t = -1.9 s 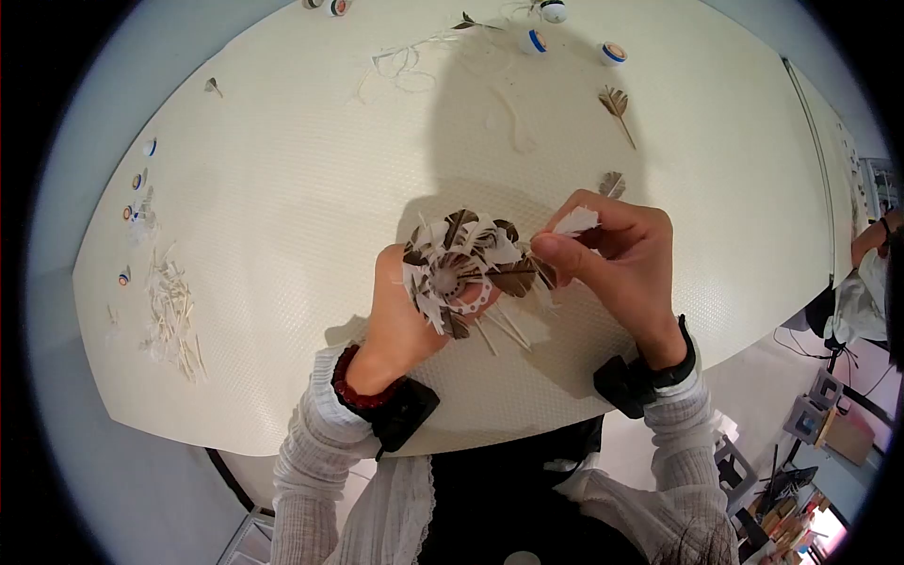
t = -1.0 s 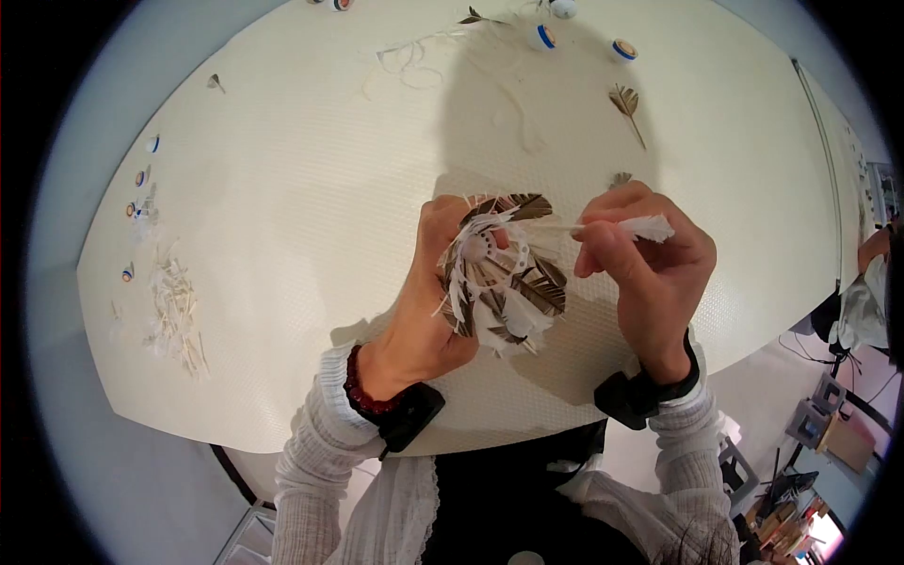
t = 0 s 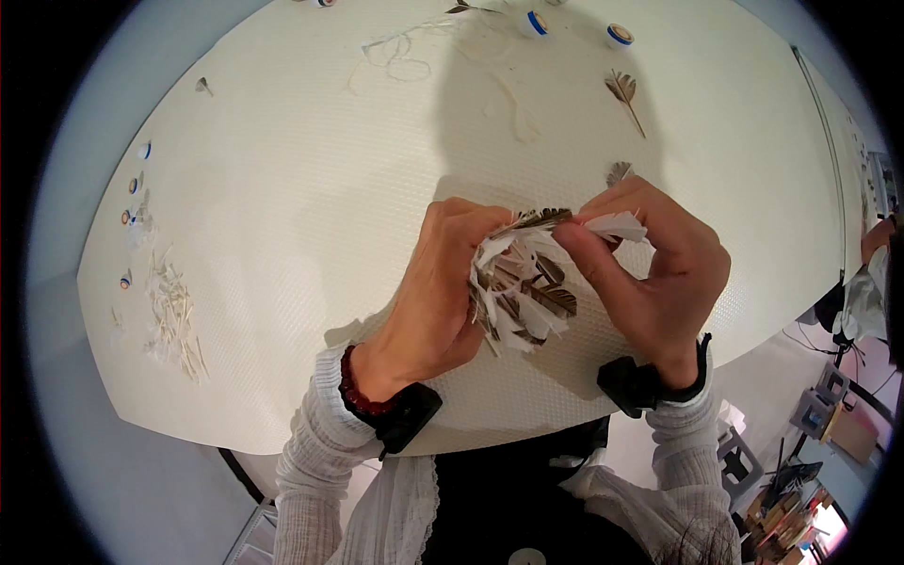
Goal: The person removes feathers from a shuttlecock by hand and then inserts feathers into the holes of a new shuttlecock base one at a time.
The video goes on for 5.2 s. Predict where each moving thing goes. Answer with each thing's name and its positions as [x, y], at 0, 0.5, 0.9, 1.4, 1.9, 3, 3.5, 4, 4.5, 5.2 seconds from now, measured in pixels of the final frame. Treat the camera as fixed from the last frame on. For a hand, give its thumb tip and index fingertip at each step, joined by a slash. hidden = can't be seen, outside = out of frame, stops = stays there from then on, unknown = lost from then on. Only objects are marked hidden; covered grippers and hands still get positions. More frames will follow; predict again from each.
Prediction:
shuttlecock with blue-banded base: [517, 278] [520, 283] [515, 279] [533, 292] [505, 287] [528, 295] [512, 282] [521, 296] [516, 301] [548, 262]
white feather: [599, 226] [613, 231] [615, 236] [623, 260] [579, 265] [577, 239] [563, 245] [566, 250] [566, 256] [596, 228]
left hand: [513, 301]/[507, 224] [508, 299]/[502, 231] [515, 299]/[505, 235] [511, 353]/[527, 233] [471, 274]/[500, 229] [476, 303]/[511, 243] [457, 265]/[507, 248] [464, 276]/[511, 260] [463, 269]/[511, 253] [496, 276]/[526, 220]
right hand: [563, 236]/[581, 225] [573, 250]/[589, 232] [564, 254]/[580, 243] [577, 253]/[609, 244] [560, 274]/[575, 256] [544, 256]/[582, 253] [532, 256]/[575, 250] [551, 260]/[581, 261] [550, 266]/[586, 273] [576, 242]/[602, 248]

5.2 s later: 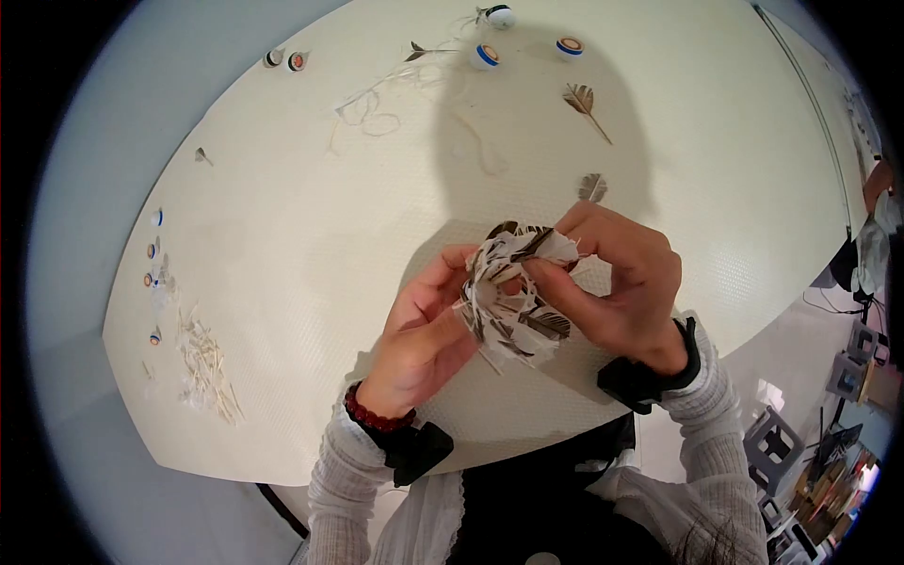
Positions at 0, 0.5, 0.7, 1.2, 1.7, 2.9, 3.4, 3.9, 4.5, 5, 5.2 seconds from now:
shuttlecock with blue-banded base: [514, 288] [523, 320] [523, 322] [517, 328] [518, 339] [511, 299] [507, 270] [394, 213] [352, 253] [407, 252] [409, 254]
white feather: [554, 250] [564, 266] [559, 275] [551, 283] [543, 298] [547, 266] [539, 237] hidden hidden hidden hidden
gray feather: [590, 191] [590, 191] [590, 191] [590, 191] [590, 191] [590, 191] [590, 191] [590, 191] [587, 208] [527, 255] [507, 262]
left hand: [468, 309]/[492, 253] [479, 317]/[491, 277] [482, 320]/[496, 278] [471, 326]/[493, 282] [479, 339]/[490, 296] [469, 301]/[487, 270] [466, 310]/[488, 247] [387, 261]/[435, 220] [408, 289]/[427, 255] [464, 276]/[473, 247] [465, 276]/[474, 270]
right hand: [538, 266]/[561, 267] [553, 281]/[574, 281] [550, 287]/[585, 290] [541, 293]/[577, 291] [535, 314]/[571, 306] [560, 289]/[535, 252] [542, 263]/[529, 232] [605, 286]/[599, 265] [599, 206]/[602, 186] [544, 253]/[538, 242] [547, 258]/[531, 252]

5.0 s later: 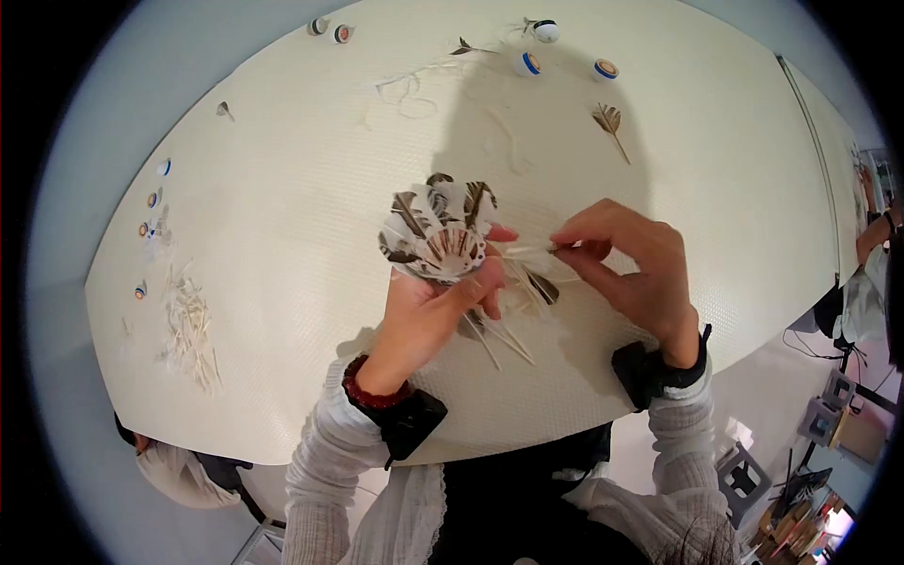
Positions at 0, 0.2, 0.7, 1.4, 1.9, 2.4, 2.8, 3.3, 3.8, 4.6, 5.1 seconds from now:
shuttlecock with blue-banded base: [438, 230] [439, 232] [453, 265] [522, 300] [529, 310] [527, 309] [528, 319] [524, 320] [528, 319] [532, 312] [504, 276]
gray feather: [554, 249] [532, 254] [562, 249] [615, 252] [582, 255] [579, 245] [571, 267] [557, 275] [558, 266] [554, 262] hidden
left hand: [492, 261]/[501, 236] [491, 261]/[499, 258] [491, 286]/[496, 271] [522, 300]/[510, 248] [511, 305]/[521, 259] [523, 304]/[523, 261] [531, 308]/[523, 268] [528, 310]/[522, 276] [531, 316]/[517, 281] [514, 308]/[515, 274] [499, 291]/[486, 258]
right hand: [568, 250]/[566, 238] [568, 256]/[557, 247] [537, 275]/[532, 256] [571, 263]/[572, 249] [553, 273]/[554, 261] [565, 267]/[579, 258] [563, 280]/[581, 278] [554, 284]/[578, 286] [551, 280]/[581, 284] [594, 240]/[593, 233] [613, 169]/[619, 134]

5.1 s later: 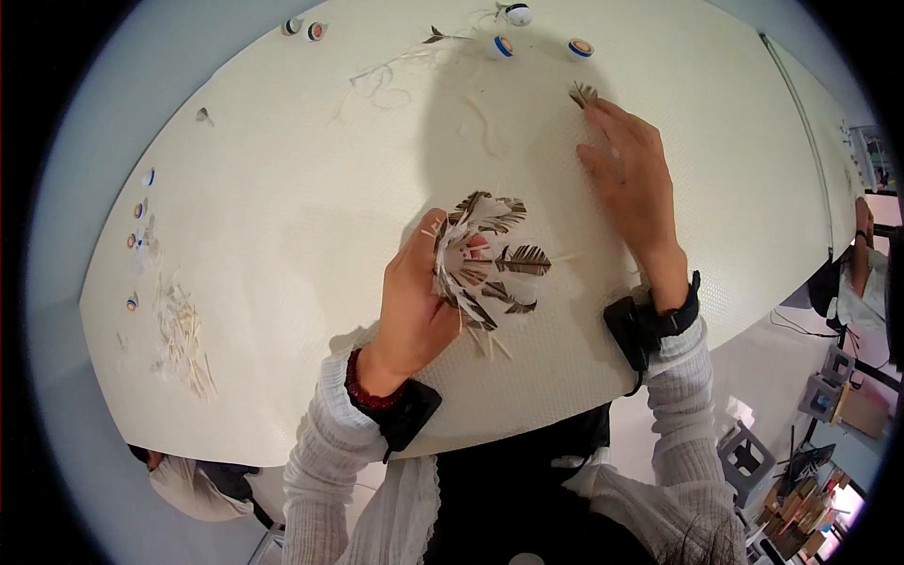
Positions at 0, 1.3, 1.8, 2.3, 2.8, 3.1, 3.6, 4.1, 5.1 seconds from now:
shuttlecock with blue-banded base: [483, 260] [362, 191] [363, 191] [377, 191] [383, 194] [389, 193] [398, 195] [370, 207] [474, 272]
brown striped feather: [585, 99] [590, 170] stops
white feather: [568, 257] [529, 221] [517, 200] stops
white feather: hidden hidden hidden hidden [495, 309] [507, 282] [504, 264] hidden hidden
left hand: [480, 275]/[464, 242] [406, 204]/[420, 224] [408, 206]/[421, 218] [418, 212]/[426, 215] [426, 216]/[427, 214] [437, 222]/[434, 212] [445, 227]/[435, 219] [431, 238]/[430, 219] [485, 272]/[475, 255]
right hand: [592, 146]/[596, 111] [551, 228]/[551, 219] [503, 316]/[499, 292] [497, 343]/[482, 315] [532, 318]/[521, 306] [551, 287]/[528, 271] [535, 257]/[517, 243] [530, 242]/[536, 236] [532, 214]/[531, 214]

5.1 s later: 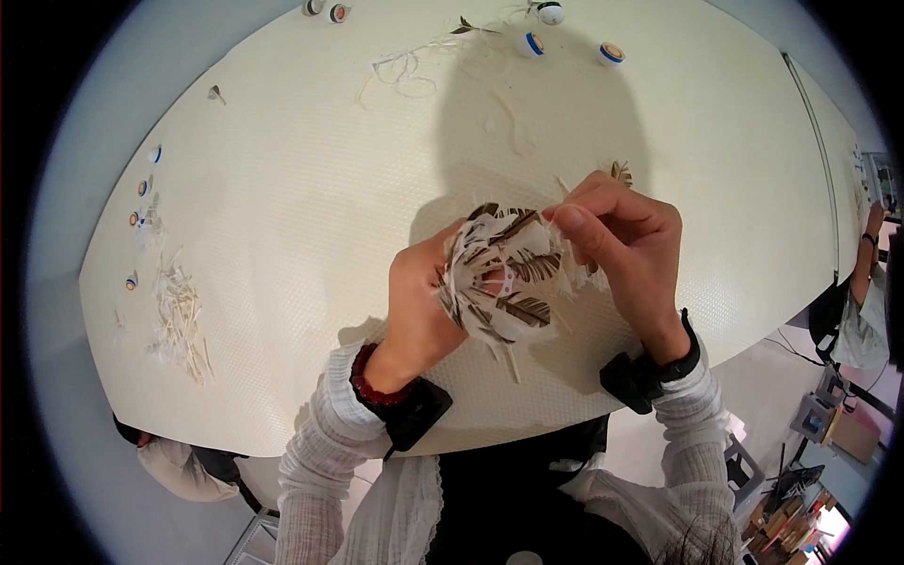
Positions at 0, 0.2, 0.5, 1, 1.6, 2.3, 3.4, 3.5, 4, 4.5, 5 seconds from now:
shuttlecock with blue-banded base: [494, 273] [501, 291] [444, 248] [458, 264] [452, 259] [467, 263] [434, 253] [431, 253] [429, 307] [454, 308] [513, 263]
dark brown and white feather: [588, 255] [588, 255] [588, 255] [588, 255] [585, 230] stops
white feather: [553, 308] [553, 308] [553, 308] [553, 308] [553, 308] [590, 323] [565, 232] [566, 237] [555, 218] [563, 225] [609, 204]
left hand: [506, 274]/[496, 256] [505, 276]/[480, 267] [465, 283]/[466, 252] [441, 250]/[454, 221] [453, 247]/[452, 216] [472, 273]/[468, 243] [500, 270]/[497, 278] [503, 270]/[500, 279] [414, 280]/[451, 236] [467, 269]/[456, 270] [523, 310]/[498, 234]
right hand: [560, 218]/[559, 219] [564, 219]/[558, 220] [626, 170]/[591, 191] [584, 226]/[591, 217] [589, 255]/[610, 251] [591, 339]/[613, 333] [548, 240]/[542, 227] [563, 235]/[557, 232] [627, 184]/[576, 189] [563, 242]/[558, 210] [598, 214]/[607, 208]

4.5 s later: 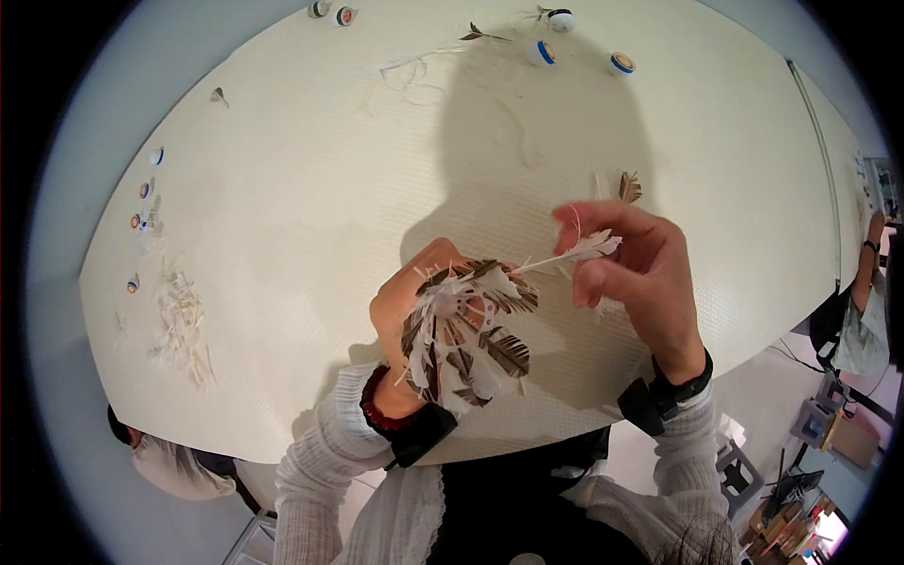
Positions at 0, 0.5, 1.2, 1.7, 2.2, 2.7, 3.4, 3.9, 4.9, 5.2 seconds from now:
shuttlecock with blue-banded base: [463, 325] [523, 279] [548, 322] [554, 319] [552, 316] [535, 311] [542, 327] [535, 331] [549, 323] [532, 328]
white feather: [579, 250] [627, 233] [631, 290] [617, 288] [625, 280] [609, 287] [597, 275] [599, 283] [615, 278] [609, 279]
left hand: [477, 286]/[465, 285] [532, 326]/[508, 250] [542, 327]/[529, 262] [538, 319]/[544, 253] [542, 352]/[547, 268] [516, 333]/[518, 264] [518, 348]/[536, 272] [513, 334]/[532, 273] [515, 300]/[524, 269] [510, 307]/[510, 272]
right hand: [575, 261]/[571, 228] [611, 234]/[620, 227] [615, 296]/[639, 285] [610, 293]/[628, 284] [615, 281]/[635, 269] [603, 296]/[618, 285] [595, 304]/[611, 280] [591, 298]/[616, 295] [611, 292]/[638, 296] [599, 296]/[634, 301]

